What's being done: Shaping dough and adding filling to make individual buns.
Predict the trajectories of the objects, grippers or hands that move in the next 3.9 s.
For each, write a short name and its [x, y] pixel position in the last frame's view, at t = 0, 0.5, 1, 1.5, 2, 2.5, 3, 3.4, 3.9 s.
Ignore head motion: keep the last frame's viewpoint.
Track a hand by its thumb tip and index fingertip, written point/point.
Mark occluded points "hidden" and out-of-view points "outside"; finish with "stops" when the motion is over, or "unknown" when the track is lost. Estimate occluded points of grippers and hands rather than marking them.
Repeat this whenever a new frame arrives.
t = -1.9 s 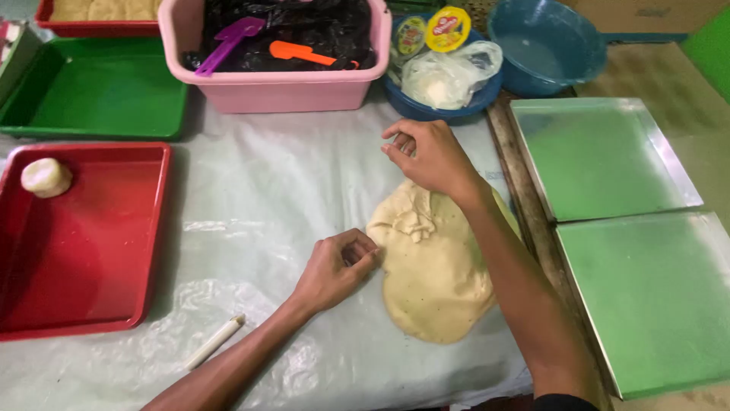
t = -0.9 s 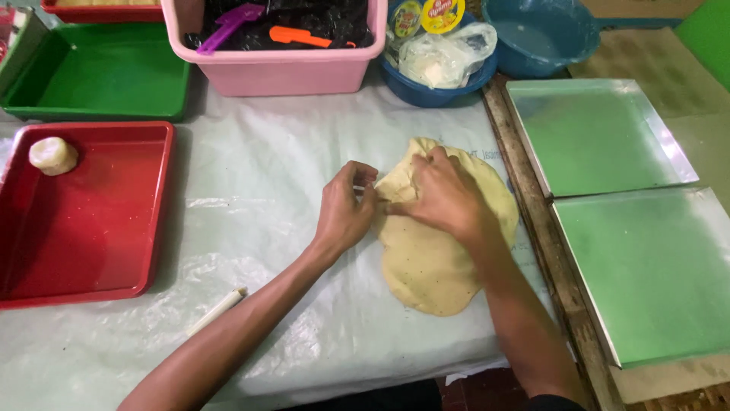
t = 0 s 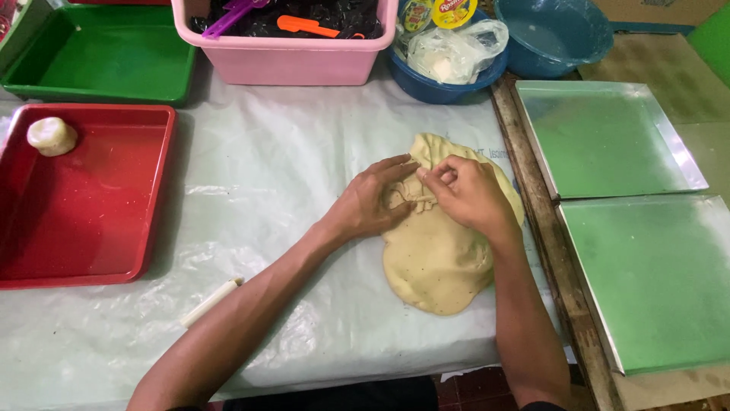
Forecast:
small dough piece: [415, 185] [421, 178] [400, 171] [402, 155] [410, 158] [406, 169] [417, 163] [433, 153] [476, 158]
left hand: [407, 207]/[419, 165] [417, 188]/[419, 172] [412, 193]/[405, 156] [396, 167]/[397, 151] [404, 177]/[398, 140] [378, 172]/[370, 143] [397, 179]/[396, 160] [397, 176]/[407, 167] [391, 178]/[399, 173]
right hand: [426, 179]/[435, 181] [435, 155]/[430, 162] [432, 172]/[418, 146] [432, 178]/[408, 148] [402, 175]/[405, 135] [384, 188]/[389, 153] [409, 170]/[398, 154] [427, 164]/[415, 149] [467, 149]/[459, 137]

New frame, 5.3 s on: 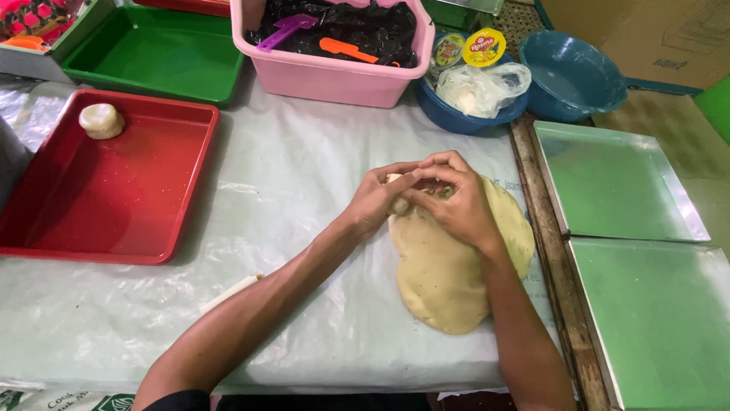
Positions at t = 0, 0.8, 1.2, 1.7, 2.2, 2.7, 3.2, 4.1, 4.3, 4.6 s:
small dough piece: [397, 194] [395, 193] [390, 196] [387, 183] [382, 179] [387, 179] [396, 169] [388, 174] [361, 180] [339, 184]
left hand: [418, 172]/[425, 164] [421, 198]/[412, 205] [411, 181]/[408, 194] [417, 175]/[417, 169] [417, 165]/[396, 193] [413, 181]/[410, 195] [363, 120]/[401, 153] [322, 138]/[355, 147] [334, 144]/[351, 143] [327, 146]/[345, 139]
right hand: [403, 196]/[411, 177] [433, 184]/[427, 179] [443, 160]/[440, 153] [416, 187]/[415, 156] [416, 182]/[424, 160] [419, 177]/[420, 163] [412, 184]/[415, 147] [367, 141]/[370, 189] [382, 151]/[355, 160] [346, 184]/[325, 147]

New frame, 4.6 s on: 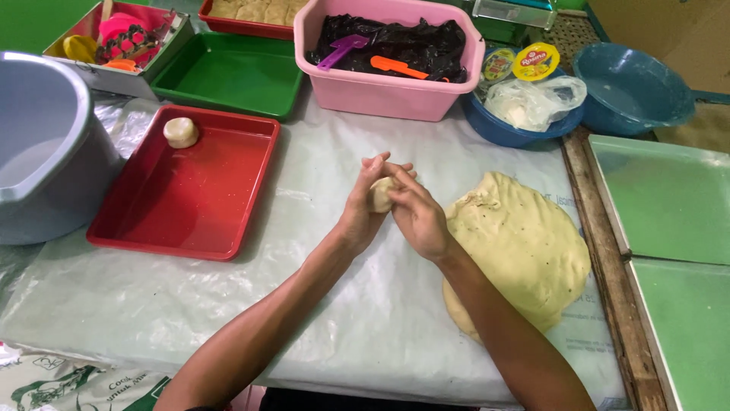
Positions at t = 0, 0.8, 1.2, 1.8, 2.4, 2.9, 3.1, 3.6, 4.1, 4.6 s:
small dough piece: [382, 194] [375, 189] [370, 183] [384, 198] [396, 200] [397, 203] [395, 202] [396, 203] [402, 195] [396, 195]
left hand: [372, 159]/[388, 152] [399, 183]/[404, 186] [400, 172]/[393, 192] [416, 186]/[418, 193] [431, 219]/[408, 212] [420, 212]/[410, 223] [409, 212]/[400, 222] [414, 210]/[400, 229] [419, 204]/[405, 220] [417, 201]/[405, 218]
right hand: [389, 194]/[370, 159] [397, 170]/[417, 140] [394, 183]/[410, 165] [456, 213]/[454, 201] [410, 180]/[407, 181] [402, 190]/[402, 191] [396, 205]/[390, 194] [395, 194]/[392, 190] [415, 177]/[410, 167] [457, 158]/[447, 149]

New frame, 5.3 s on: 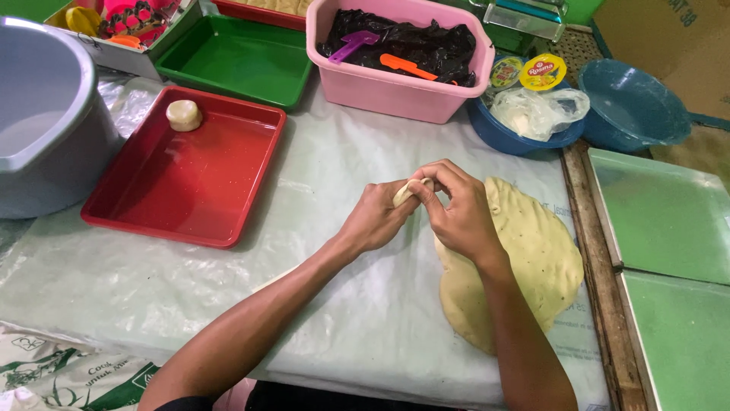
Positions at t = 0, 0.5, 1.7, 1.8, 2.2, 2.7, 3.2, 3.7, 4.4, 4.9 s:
small dough piece: [404, 194] [395, 190] [392, 199] [394, 201] [403, 187] [462, 202] [407, 208] [396, 192] [396, 189] [378, 204]
left hand: [416, 199]/[407, 216] [413, 181]/[403, 212] [400, 185]/[402, 211] [400, 174]/[402, 208] [364, 145]/[420, 178] [396, 166]/[454, 219] [389, 165]/[422, 172] [427, 190]/[431, 177] [389, 167]/[409, 177] [340, 135]/[396, 146]
right hand: [407, 184]/[409, 181] [458, 156]/[460, 154] [465, 230]/[473, 215] [470, 226]/[466, 219] [392, 199]/[397, 166] [439, 163]/[436, 199] [420, 185]/[407, 185] [409, 190]/[427, 144] [388, 201]/[399, 162] [376, 207]/[368, 176]

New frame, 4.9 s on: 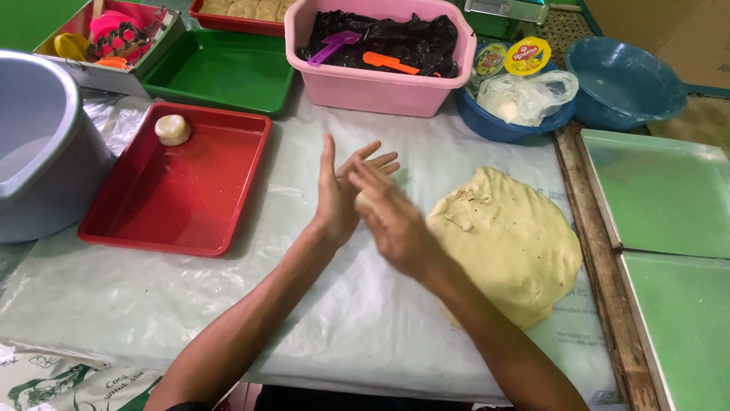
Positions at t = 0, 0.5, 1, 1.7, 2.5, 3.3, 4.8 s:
small dough piece: [364, 202] [397, 217] [402, 215] [384, 205] [391, 207] [388, 183] [405, 203]
left hand: [320, 137]/[380, 144] [391, 200]/[399, 145] [405, 234]/[392, 139] [376, 189]/[358, 129] [386, 182]/[363, 131] [401, 176]/[382, 148] [367, 159]/[415, 166]
right hand: [360, 205]/[349, 176] [414, 179]/[406, 135] [409, 217]/[420, 131] [398, 214]/[380, 145] [412, 198]/[387, 151] [381, 209]/[382, 158] [405, 185]/[415, 140]

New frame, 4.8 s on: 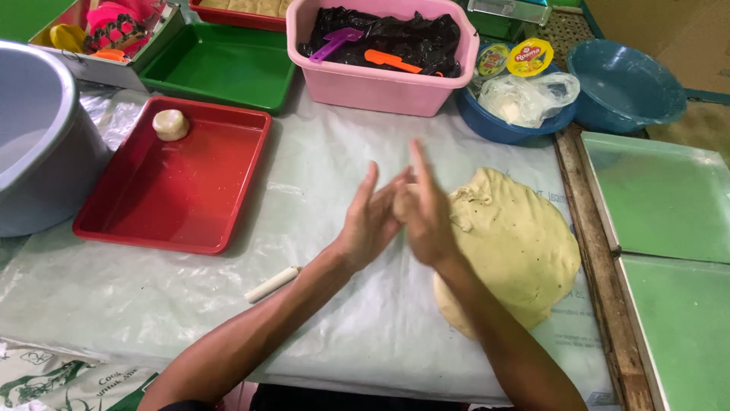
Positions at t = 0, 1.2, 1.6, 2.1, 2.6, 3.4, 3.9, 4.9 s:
small dough piece: [404, 204] [404, 224] [384, 217] [419, 220] [382, 224] [393, 218] [435, 228] [376, 217]
left hand: [367, 160]/[413, 167] [417, 254]/[402, 150] [380, 199]/[367, 124] [434, 270]/[415, 155] [367, 196]/[362, 122] [412, 209]/[387, 132] [447, 267]/[421, 176] [356, 164]/[352, 141]
right hand: [406, 187]/[414, 142] [448, 221]/[422, 135] [400, 195]/[364, 188] [488, 188]/[424, 138] [417, 196]/[364, 186] [414, 196]/[376, 184] [510, 175]/[467, 120] [381, 215]/[358, 189]

